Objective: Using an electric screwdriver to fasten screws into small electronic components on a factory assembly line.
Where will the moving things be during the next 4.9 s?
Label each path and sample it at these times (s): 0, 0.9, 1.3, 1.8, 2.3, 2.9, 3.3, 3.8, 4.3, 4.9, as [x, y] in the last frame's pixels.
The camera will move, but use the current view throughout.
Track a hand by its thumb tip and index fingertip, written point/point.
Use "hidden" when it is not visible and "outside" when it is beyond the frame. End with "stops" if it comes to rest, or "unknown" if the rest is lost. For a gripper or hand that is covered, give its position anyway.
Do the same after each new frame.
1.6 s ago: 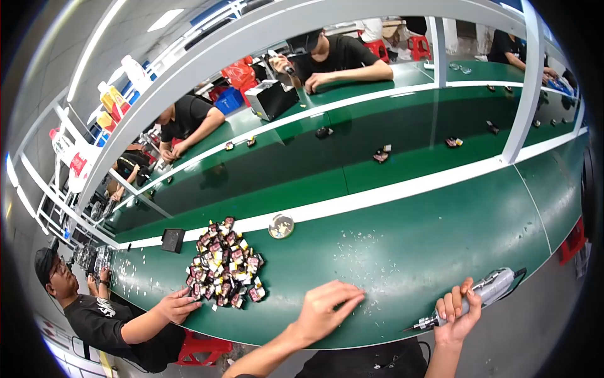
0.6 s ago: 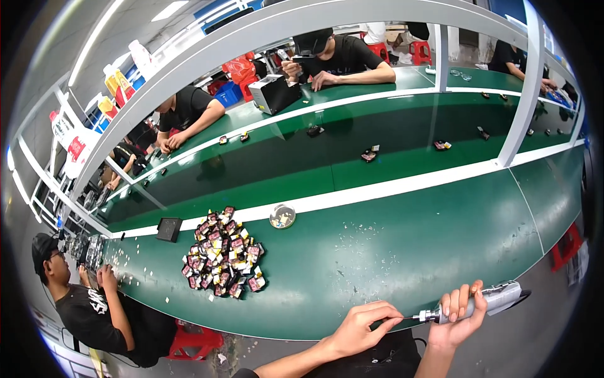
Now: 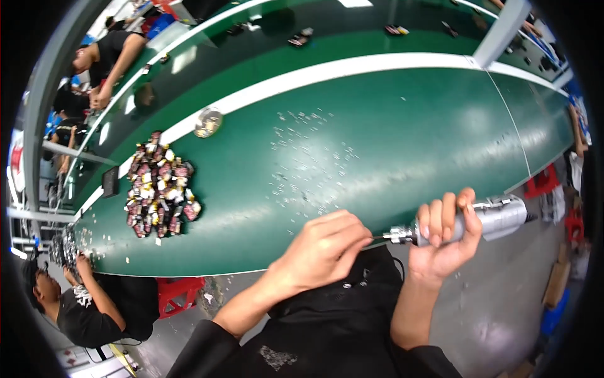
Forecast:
silver electric screwdriver: [467, 222] [465, 220] [455, 210] [454, 204] [458, 228] [442, 240] [487, 225] [477, 207] [474, 203] [457, 200]
small black electronic component: [301, 38] [301, 38] [301, 38] [282, 36] [417, 184] [415, 216] [408, 224] [405, 226] [404, 223] [141, 197]
left hand: [362, 239]/[366, 236] [359, 236]/[360, 209] [267, 72]/[263, 65] [271, 54]/[271, 38] [377, 196]/[403, 180] [384, 229]/[403, 212] [378, 232]/[398, 215] [377, 231]/[398, 215] [381, 235]/[397, 219] [166, 203]/[155, 189]
right hand: [472, 204]/[464, 203] [487, 201]/[479, 200] [460, 195]/[455, 197] [455, 194]/[449, 197] [456, 220]/[449, 223] [426, 234]/[420, 231] [504, 213]/[493, 208] [497, 191]/[481, 188] [473, 195]/[462, 200] [461, 189]/[454, 185]

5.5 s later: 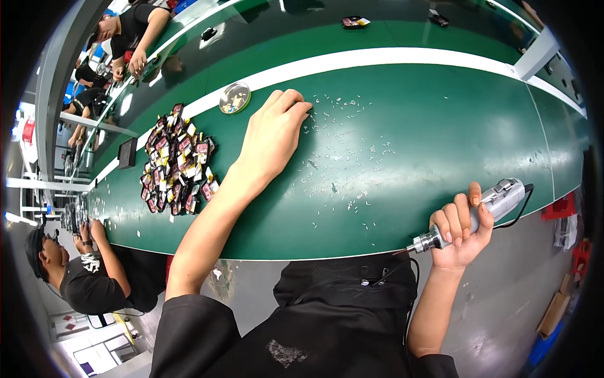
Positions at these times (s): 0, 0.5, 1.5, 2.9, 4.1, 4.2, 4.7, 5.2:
silver electric screwdriver: [477, 213] [477, 210] [484, 250] [481, 220] [468, 252] [463, 251] stops
small black electronic component: [356, 22] [356, 22] hidden [307, 30] [442, 218] stops
left hand: [304, 117]/[307, 106] [293, 133]/[294, 129] [373, 241]/[378, 246] [310, 40]/[293, 28] [412, 229]/[434, 211] [414, 230]/[433, 213] [414, 223]/[423, 214] [407, 228]/[425, 214]
right hand: [484, 202]/[477, 202] [481, 204]/[475, 204] [518, 237]/[512, 228] [481, 206]/[476, 206] [464, 252]/[456, 253] [456, 251]/[449, 253] [450, 241]/[444, 240] [447, 240]/[442, 238]

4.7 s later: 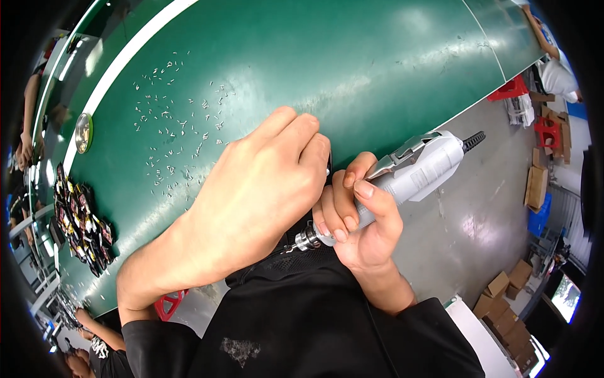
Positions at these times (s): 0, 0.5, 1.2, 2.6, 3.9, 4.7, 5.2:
silver electric screwdriver: [389, 187] [391, 184] [460, 146] [446, 150] [394, 139] [404, 215] [406, 221]
small black electronic component: [327, 165] [325, 161] [323, 176] [105, 220] hidden hidden hidden
left hand: [305, 172]/[310, 156] [299, 182]/[313, 156] [288, 196]/[306, 165] [113, 226]/[94, 207] [123, 127]/[119, 124] [240, 238]/[245, 234] [245, 247]/[261, 248]
right hand: [365, 182]/[356, 182] [361, 180]/[353, 179] [499, 122]/[472, 113] [462, 159]/[447, 143] [396, 115]/[383, 122] [476, 179]/[452, 170] [475, 191]/[451, 179]

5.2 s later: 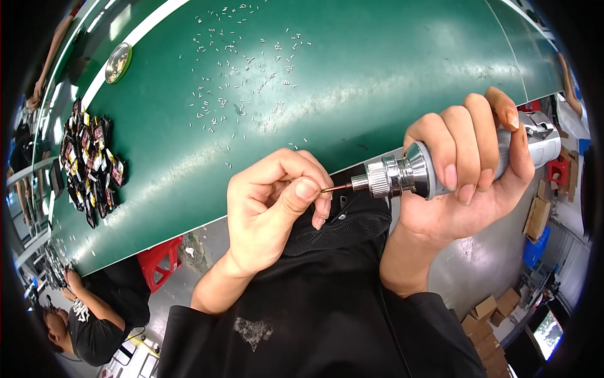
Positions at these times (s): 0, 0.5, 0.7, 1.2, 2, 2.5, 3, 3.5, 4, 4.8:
silver electric screwdriver: [481, 159] [481, 158] [480, 144] [451, 116] [458, 115] [469, 158] [455, 157] [450, 158] [518, 124] [504, 107]
small black electronic component: outside outside outside outside outside [387, 74] [404, 91] [417, 113] [409, 117] [405, 111]
left hand: [311, 183]/[321, 191] [324, 176]/[320, 179] [327, 167]/[330, 160] outside [261, 8]/outside [343, 89]/[363, 65] [359, 107]/[374, 87] [359, 149]/[379, 115] [350, 143]/[377, 119] [353, 145]/[380, 117]
right hand: [528, 137]/[515, 122] [519, 140]/[505, 122] [517, 123]/[504, 107] [458, 95]/[452, 95] [456, 101]/[448, 102] [473, 147]/[466, 148] [442, 150]/[433, 150] [429, 149]/[421, 144] [538, 112]/[526, 100] [516, 85]/[497, 93]

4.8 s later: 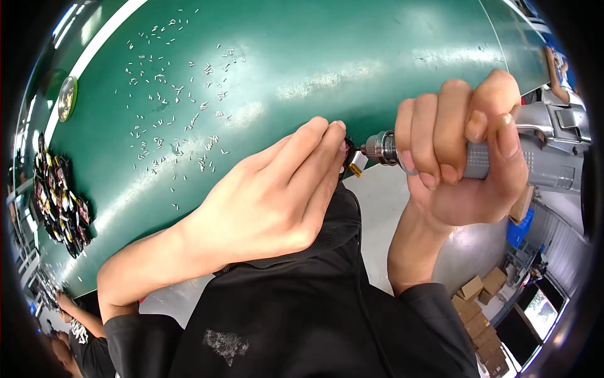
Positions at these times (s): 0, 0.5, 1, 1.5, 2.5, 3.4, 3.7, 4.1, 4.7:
silver electric screwdriver: [491, 156] [517, 183] [432, 127] [415, 129] [463, 214] [453, 228] [451, 201] [459, 184] [430, 137]
small black electronic component: [350, 158] [90, 191] [35, 206] hidden hidden hidden hidden hidden hidden
left hand: [302, 175]/[331, 144] [289, 211]/[302, 176] [56, 209]/[40, 195] [118, 103]/[116, 91] [222, 213]/[238, 223] [264, 210]/[260, 221] [281, 202]/[277, 211] [257, 199]/[278, 177] [106, 15]/[93, 13]
right hand: [515, 126]/[485, 135] [523, 198]/[505, 175] [428, 106]/[416, 110] [423, 105]/[411, 110] [508, 178]/[495, 174] [509, 200]/[500, 193] [501, 175]/[492, 167] [501, 159]/[494, 152] [440, 115]/[431, 117]

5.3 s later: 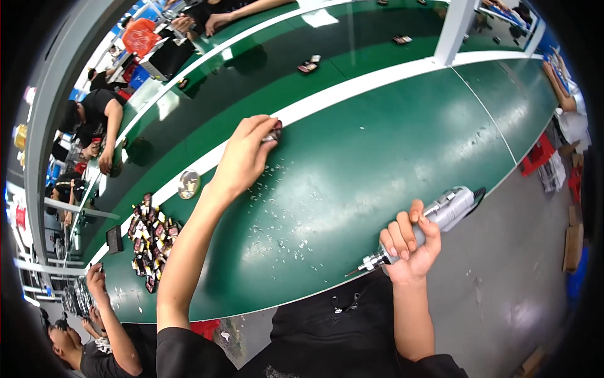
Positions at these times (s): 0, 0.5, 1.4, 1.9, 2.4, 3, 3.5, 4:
silver electric screwdriver: [425, 225] [427, 250] [420, 259] [445, 229] [432, 226] [434, 230] [441, 240] [441, 242]
small black electronic component: [273, 133] [370, 243] [374, 247] stops
left hand: [270, 145]/[275, 122] [349, 253]/[372, 233] [353, 262]/[368, 241] [347, 264]/[365, 245] [348, 262]/[366, 245] [350, 267]/[366, 247] [357, 269]/[367, 249] [355, 266]/[368, 247]
right hand: [424, 214]/[418, 219] [428, 237]/[424, 243] [418, 250]/[410, 249] [469, 212]/[447, 211] [456, 209]/[433, 209] [459, 216]/[436, 215] [467, 236]/[451, 225] [465, 239]/[452, 226]

